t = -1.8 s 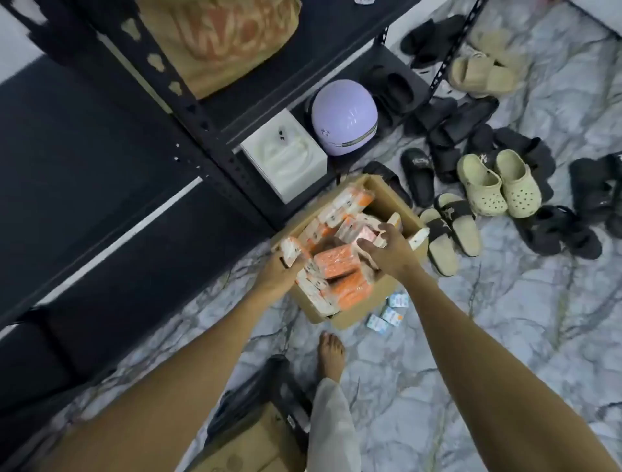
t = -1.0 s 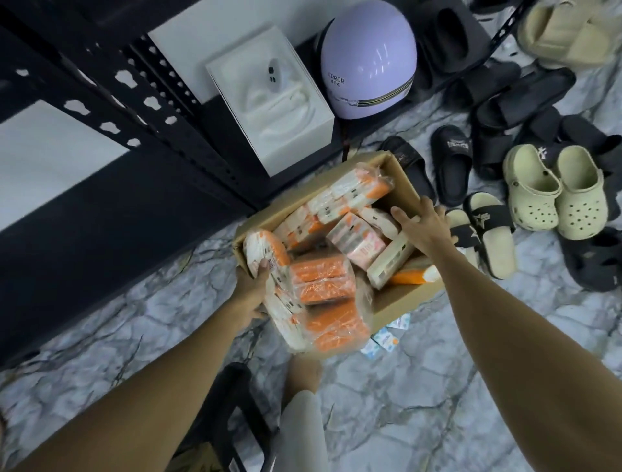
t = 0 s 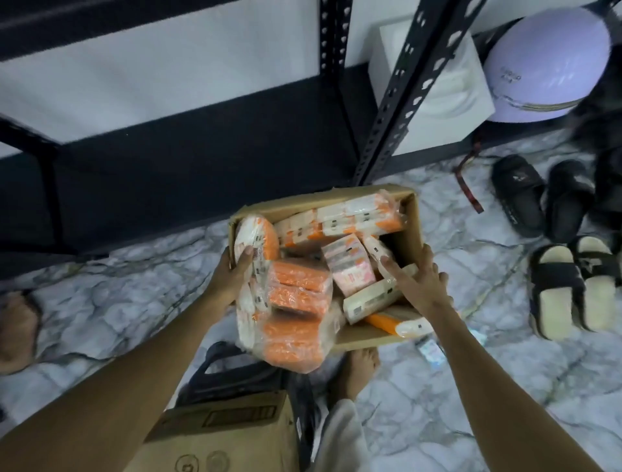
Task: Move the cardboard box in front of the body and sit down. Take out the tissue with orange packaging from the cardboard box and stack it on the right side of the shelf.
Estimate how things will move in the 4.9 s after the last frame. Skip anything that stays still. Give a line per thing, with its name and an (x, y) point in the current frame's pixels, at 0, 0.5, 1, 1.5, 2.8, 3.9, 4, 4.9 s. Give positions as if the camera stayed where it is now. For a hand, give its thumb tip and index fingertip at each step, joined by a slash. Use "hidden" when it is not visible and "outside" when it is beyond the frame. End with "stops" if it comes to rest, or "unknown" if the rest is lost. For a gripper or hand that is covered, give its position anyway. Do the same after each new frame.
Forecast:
open cardboard box: (328, 271) (228, 273) (218, 272) stops
orange tissue pack: (294, 341) (294, 341) (294, 341) (294, 341) (294, 341) (294, 341) (294, 341) (176, 319)
orange tissue pack: (298, 287) (298, 287) (298, 287) (298, 287) (298, 287) (150, 289) (148, 295) (147, 298)
left hand: (255, 243)/(253, 242) (111, 252)/(125, 260) (104, 251)/(91, 252) (119, 235)/(103, 218) (115, 284)/(127, 270) (130, 292)/(123, 271) (132, 298)/(124, 277) (134, 291)/(134, 279)
right hand: (384, 257)/(425, 245) (259, 247)/(297, 223) (222, 217)/(264, 202) (203, 200)/(229, 181) (206, 260)/(234, 217) (155, 293)/(147, 270) (155, 297)/(142, 279) (170, 357)/(150, 328)

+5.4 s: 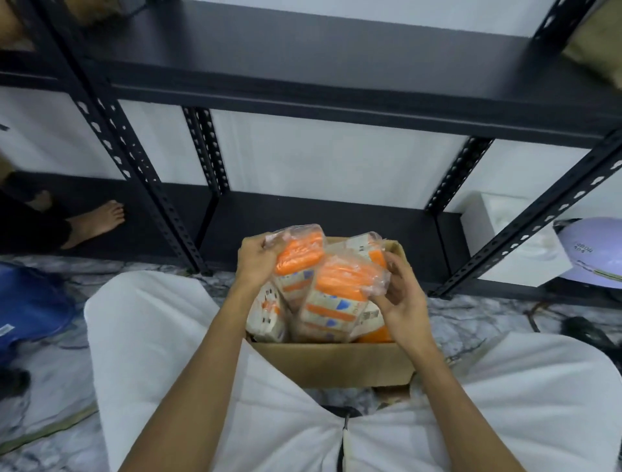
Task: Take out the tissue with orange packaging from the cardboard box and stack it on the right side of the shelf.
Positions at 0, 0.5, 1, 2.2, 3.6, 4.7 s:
orange tissue pack: (337, 298) (342, 290) (344, 289) (433, 52) (415, 56) (415, 71)
orange tissue pack: (297, 263) (308, 254) (310, 258) (325, 212) hidden hidden
left hand: (289, 231)/(278, 252) (319, 261)/(300, 237) (327, 268)/(310, 236) (435, 3)/(444, 12) (424, 3)/(408, 1) outside/(405, 10)
right hand: (367, 289)/(383, 256) (373, 267)/(383, 260) (364, 272)/(380, 254) (503, 45)/(521, 61) (401, 33)/(407, 32) outside

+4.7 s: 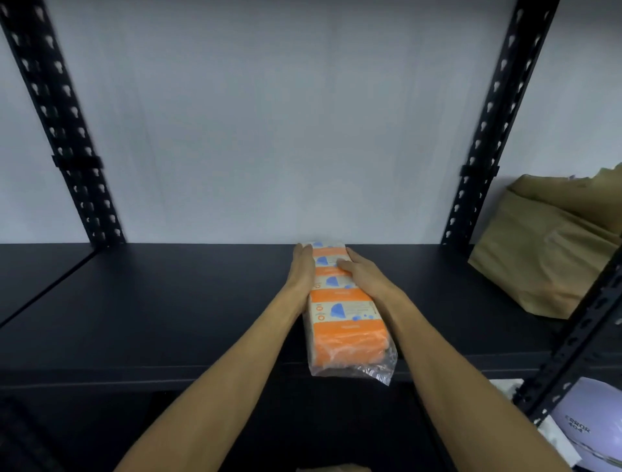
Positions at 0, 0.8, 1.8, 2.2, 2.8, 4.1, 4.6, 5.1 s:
orange tissue pack: (342, 307) (411, 296) (464, 260) (465, 261) (468, 263) (473, 276) stops
left hand: (307, 245)/(323, 256) (394, 272)/(386, 255) (457, 254)/(446, 242) (460, 250)/(446, 238) (461, 252)/(448, 243) (380, 398)/(369, 347) outside outside
right hand: (337, 260)/(331, 252) (412, 288)/(412, 291) (449, 284)/(479, 256) (465, 297)/(471, 261) (468, 303)/(467, 270) (414, 378)/(425, 348) outside outside

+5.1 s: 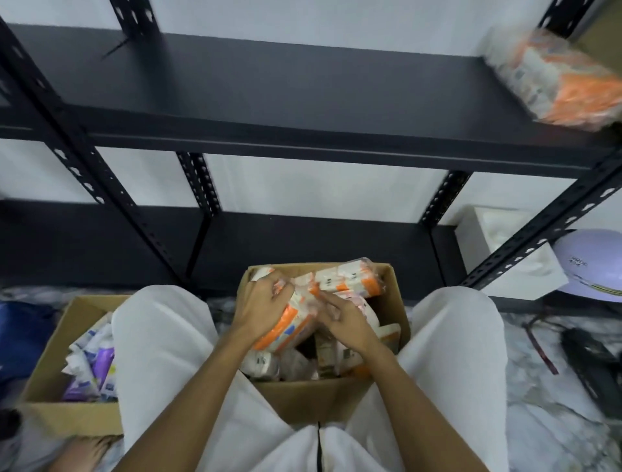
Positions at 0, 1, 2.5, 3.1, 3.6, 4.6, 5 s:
orange tissue pack: (289, 319) (392, 74) (411, 85) (412, 86) (415, 84) (502, 50) (603, 17)
left hand: (289, 280)/(289, 288) (283, 28)/(298, 41) (401, 69)/(392, 67) (399, 45)/(394, 36) (412, 30)/(417, 24) outside outside
right hand: (315, 309)/(318, 290) (469, 60)/(521, 8) (421, 73)/(421, 60) (416, 57)/(424, 38) (404, 54)/(409, 43) (490, 77)/(530, 38) outside

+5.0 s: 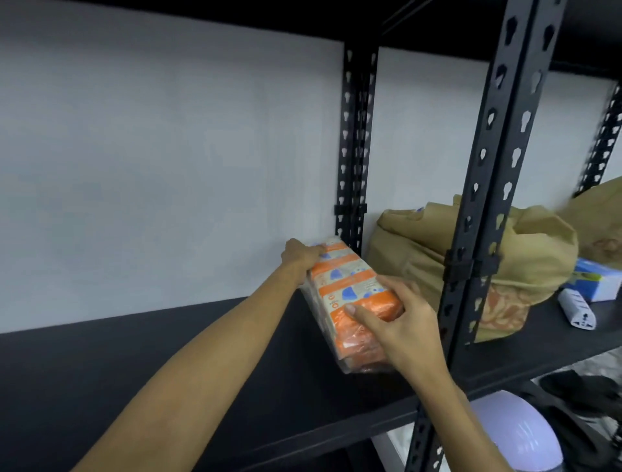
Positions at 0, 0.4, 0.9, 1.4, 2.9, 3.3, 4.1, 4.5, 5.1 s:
left hand: (334, 245)/(308, 250) (329, 258)/(319, 265) (325, 253)/(320, 266) (326, 253)/(318, 265) (258, 364)/(245, 341) outside/(194, 423) outside outside outside
right hand: (350, 309)/(375, 277) (345, 314)/(375, 287) (338, 325)/(374, 280) (343, 327)/(376, 281) (332, 365)/(402, 327) (258, 453)/(286, 407) outside outside outside

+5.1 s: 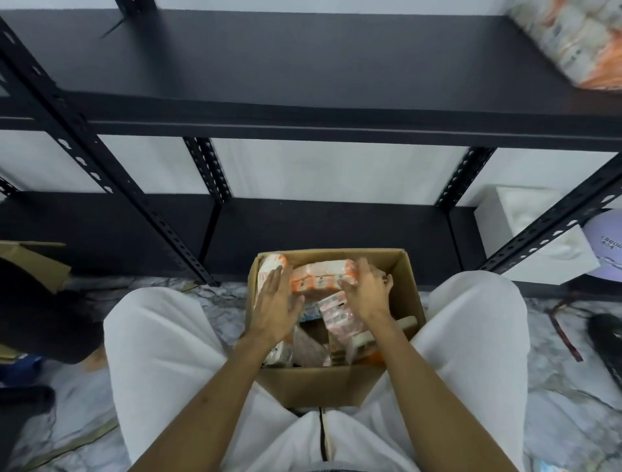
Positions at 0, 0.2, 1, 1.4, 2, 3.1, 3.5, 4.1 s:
orange tissue pack: (328, 276) (331, 275) (369, 224) (409, 78) (378, 76) (366, 84) (362, 89) (378, 77)
left hand: (301, 294)/(285, 264) (318, 300)/(302, 266) (308, 150)/(294, 157) outside outside/(375, 5) outside outside outside
right hand: (342, 280)/(352, 266) (345, 270)/(359, 255) (441, 235)/(468, 192) (504, 71)/(505, 73) (431, 27)/(429, 35) outside (372, 37)/(383, 8) (399, 31)/outside

